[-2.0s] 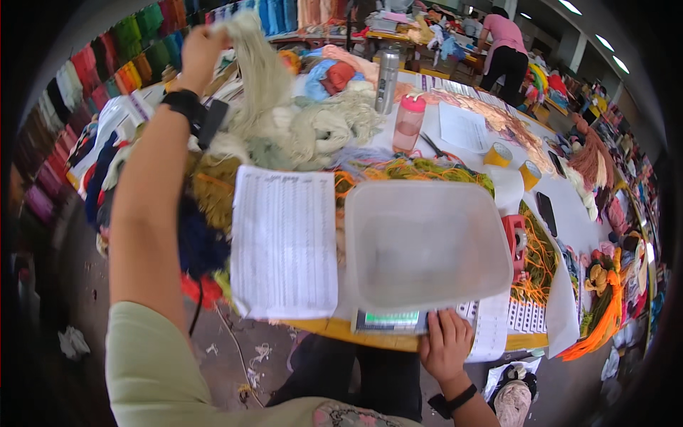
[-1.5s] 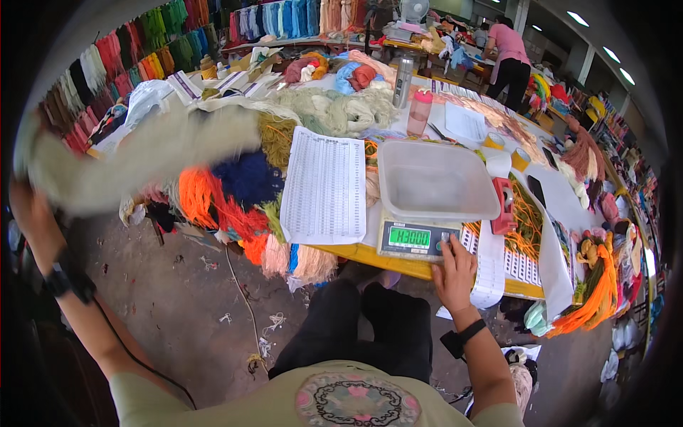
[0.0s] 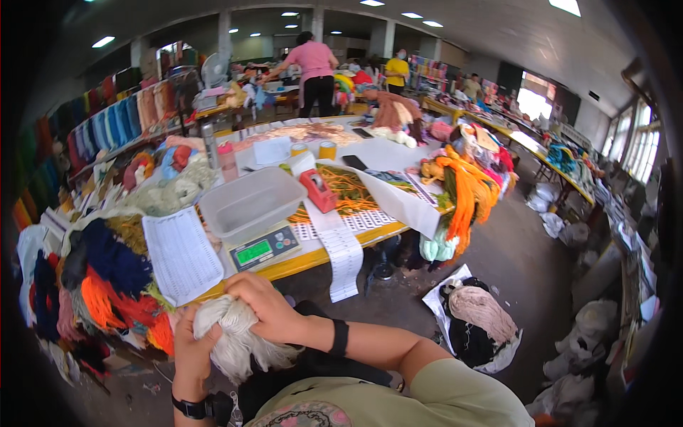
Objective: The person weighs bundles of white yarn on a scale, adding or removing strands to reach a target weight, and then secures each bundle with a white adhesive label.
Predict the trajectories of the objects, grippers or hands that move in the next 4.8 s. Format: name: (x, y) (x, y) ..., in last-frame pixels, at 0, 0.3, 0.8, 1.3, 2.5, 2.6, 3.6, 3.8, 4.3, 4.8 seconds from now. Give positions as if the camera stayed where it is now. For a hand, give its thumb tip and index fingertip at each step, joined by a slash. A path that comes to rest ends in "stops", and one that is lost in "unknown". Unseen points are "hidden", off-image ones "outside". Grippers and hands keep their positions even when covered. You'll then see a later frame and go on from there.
large white yarn skein: (233, 333) (238, 303) (208, 309) (111, 317) (187, 284) (188, 284) (155, 340) (122, 384) (101, 367) (162, 351)
small white yarn bundle: hidden hidden hidden hidden hidden hidden (302, 303) (319, 324) (315, 237) (241, 152)
left hand: (214, 326)/(206, 309) (179, 291)/(189, 285) (189, 356)/(197, 360) (129, 311)/(132, 282) (179, 261)/(192, 245) (178, 260)/(192, 244) (97, 311)/(100, 308) (65, 347)/(66, 347) (94, 340)/(102, 331) (154, 339)/(168, 343)
right hand: (241, 313)/(234, 300) (256, 297)/(245, 285) (225, 291)/(215, 286) (293, 250)/(293, 240) (219, 285)/(217, 280) (220, 296)/(215, 286) (353, 246)/(359, 258) (406, 248)/(409, 257) (352, 107)/(351, 122) (253, 23)/(255, 32)

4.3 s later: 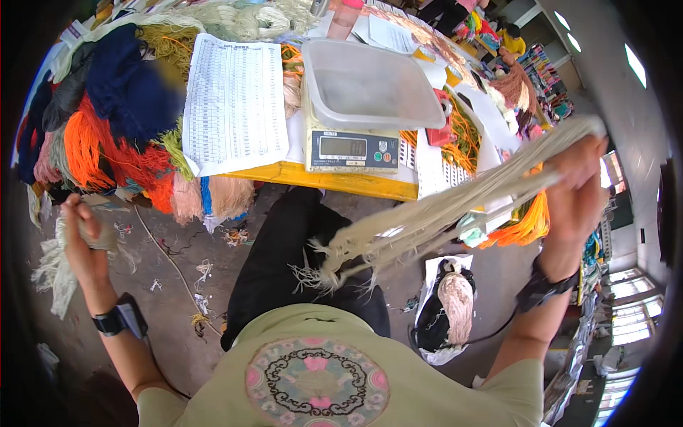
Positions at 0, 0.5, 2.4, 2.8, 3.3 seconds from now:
large white yarn skein: (69, 254) (160, 242) (198, 212) (285, 217) (275, 219)
small white yarn bundle: (459, 203) (420, 25) (406, 102) (362, 196) (354, 217)
left hand: (67, 210)/(81, 194) (154, 224)/(172, 228) (220, 197)/(246, 191) (338, 223)/(367, 213) (333, 207)/(343, 194)

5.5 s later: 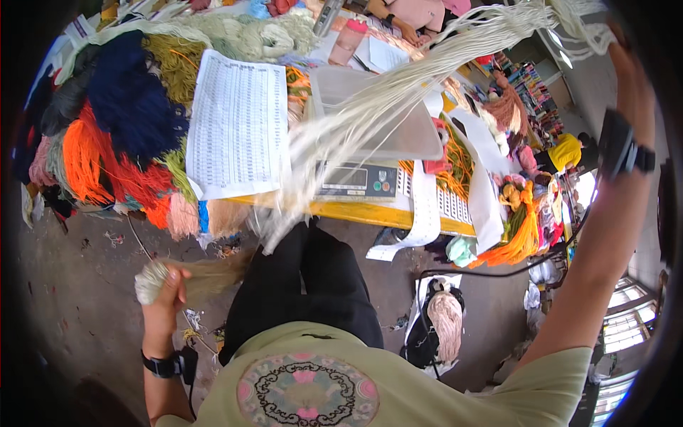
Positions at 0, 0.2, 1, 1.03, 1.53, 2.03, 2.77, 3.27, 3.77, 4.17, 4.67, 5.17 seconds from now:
large white yarn skein: (165, 280) (167, 294) (206, 304) (206, 304) (222, 300) (267, 260) (252, 249) (207, 305) (181, 330) (169, 289) (241, 267) (255, 248)
small white yarn bundle: hidden hidden (362, 133) (362, 133) (362, 130) (445, 235) (346, 238) (472, 179) (437, 69) (364, 130) stops
left hand: (173, 268)/(182, 275) (177, 282)/(185, 290) (246, 300)/(257, 310) (246, 299)/(257, 309) (272, 293)/(276, 305) (275, 237)/(322, 204) (308, 244)/(319, 208) (218, 319)/(219, 294) (160, 317)/(164, 326) (155, 274)/(162, 287) (261, 272)/(291, 231) (267, 234)/(304, 210)

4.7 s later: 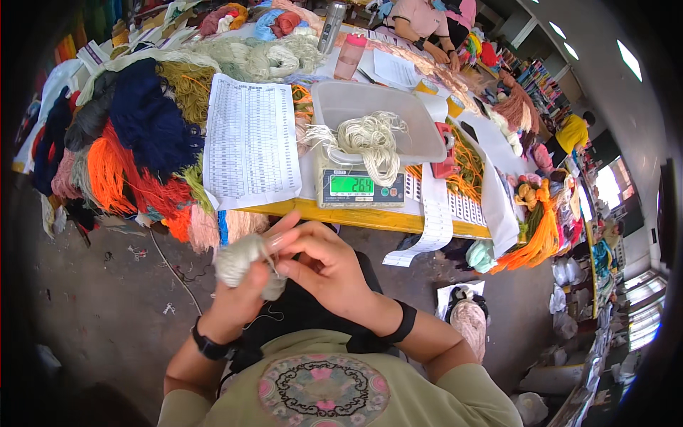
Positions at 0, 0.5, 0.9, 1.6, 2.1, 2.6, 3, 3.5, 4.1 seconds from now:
large white yarn skein: (245, 264) (262, 250) (248, 246) (213, 243) (223, 291) (213, 336) (194, 299) (205, 277) (225, 252)
small white yarn bundle: (368, 141) (368, 141) (368, 141) (368, 141) (368, 141) (368, 141) (368, 141) (361, 139) (506, 204)
left hand: (262, 267)/(293, 233) (270, 235)/(308, 216) (254, 228)/(292, 211) (236, 235)/(257, 230) (234, 310)/(236, 314) (193, 338)/(195, 344) (177, 284)/(183, 298) (202, 291)/(236, 270) (231, 233)/(253, 238)
right hand: (284, 269)/(281, 253) (296, 250)/(295, 245) (298, 232)/(291, 229) (274, 225)/(274, 236) (417, 10)/(409, 32) (455, 28)/(443, 41) (400, 198)/(399, 177) (377, 191)/(380, 173) (602, 243)/(598, 235)

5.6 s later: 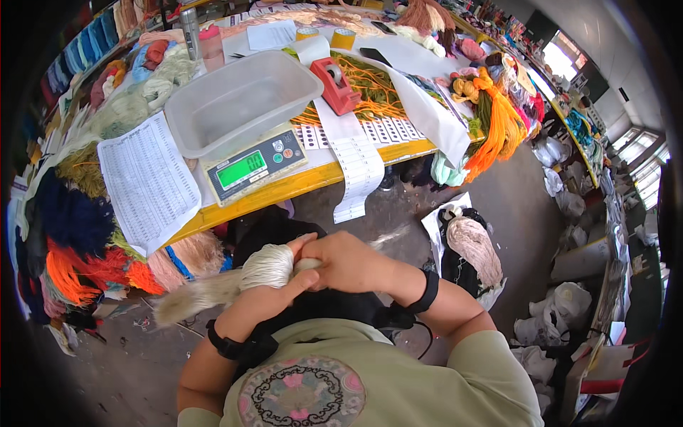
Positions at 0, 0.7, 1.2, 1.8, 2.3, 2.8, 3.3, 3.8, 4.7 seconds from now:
large white yarn skein: (261, 271) (259, 269) (257, 268) (245, 271) (225, 293) (228, 272) (185, 285) (101, 333) (155, 267)
small white yarn bundle: (309, 265) (331, 260) (330, 260) (283, 246) (259, 262) (277, 267) (263, 271) (246, 302) (256, 309)
white adhesive label: hidden hidden (372, 202) (289, 240) (281, 249) (301, 256) (280, 254) (272, 291) (277, 298)
left hand: (317, 280)/(316, 245) (299, 267)/(301, 251) (298, 264)/(302, 250) (295, 254)/(271, 210) (263, 260)/(253, 226) (267, 275)/(272, 292) (231, 274)/(227, 268) (94, 308)/(105, 303) (182, 272)/(169, 231)
right hand: (306, 280)/(308, 269) (377, 194)/(386, 178) (388, 199)/(391, 195) (300, 244)/(300, 242) (265, 252)/(262, 244) (278, 274)/(277, 265) (304, 272)/(292, 255) (396, 260)/(397, 255) (187, 261)/(194, 253)

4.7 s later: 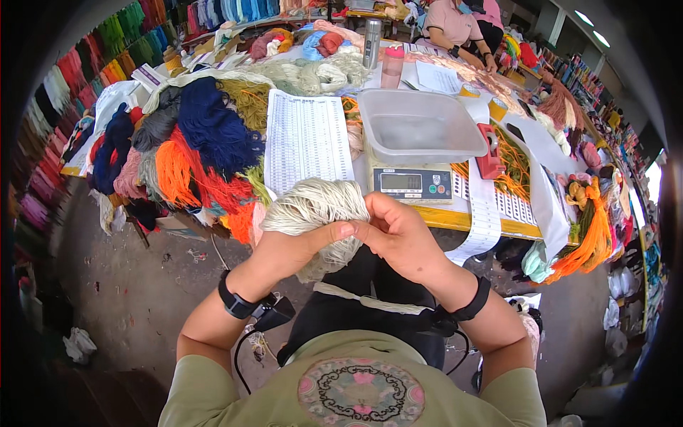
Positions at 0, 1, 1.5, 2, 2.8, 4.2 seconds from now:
large white yarn skein: (317, 213) (175, 250) (119, 266) (179, 253) (364, 238) (428, 248)
small white yarn bundle: hidden (426, 286) (465, 281) (462, 162) (411, 135) (404, 149)
left hand: (351, 229)/(350, 193) (87, 201)/(91, 196) (93, 249)/(92, 251) (149, 229)/(158, 216) (410, 259)/(432, 227) (458, 252)/(464, 239)
right hand: (351, 225)/(357, 222) (530, 258)/(531, 267) (557, 258)/(557, 260) (608, 59)/(597, 59) (448, 163)/(449, 142) (474, 164)/(494, 158)

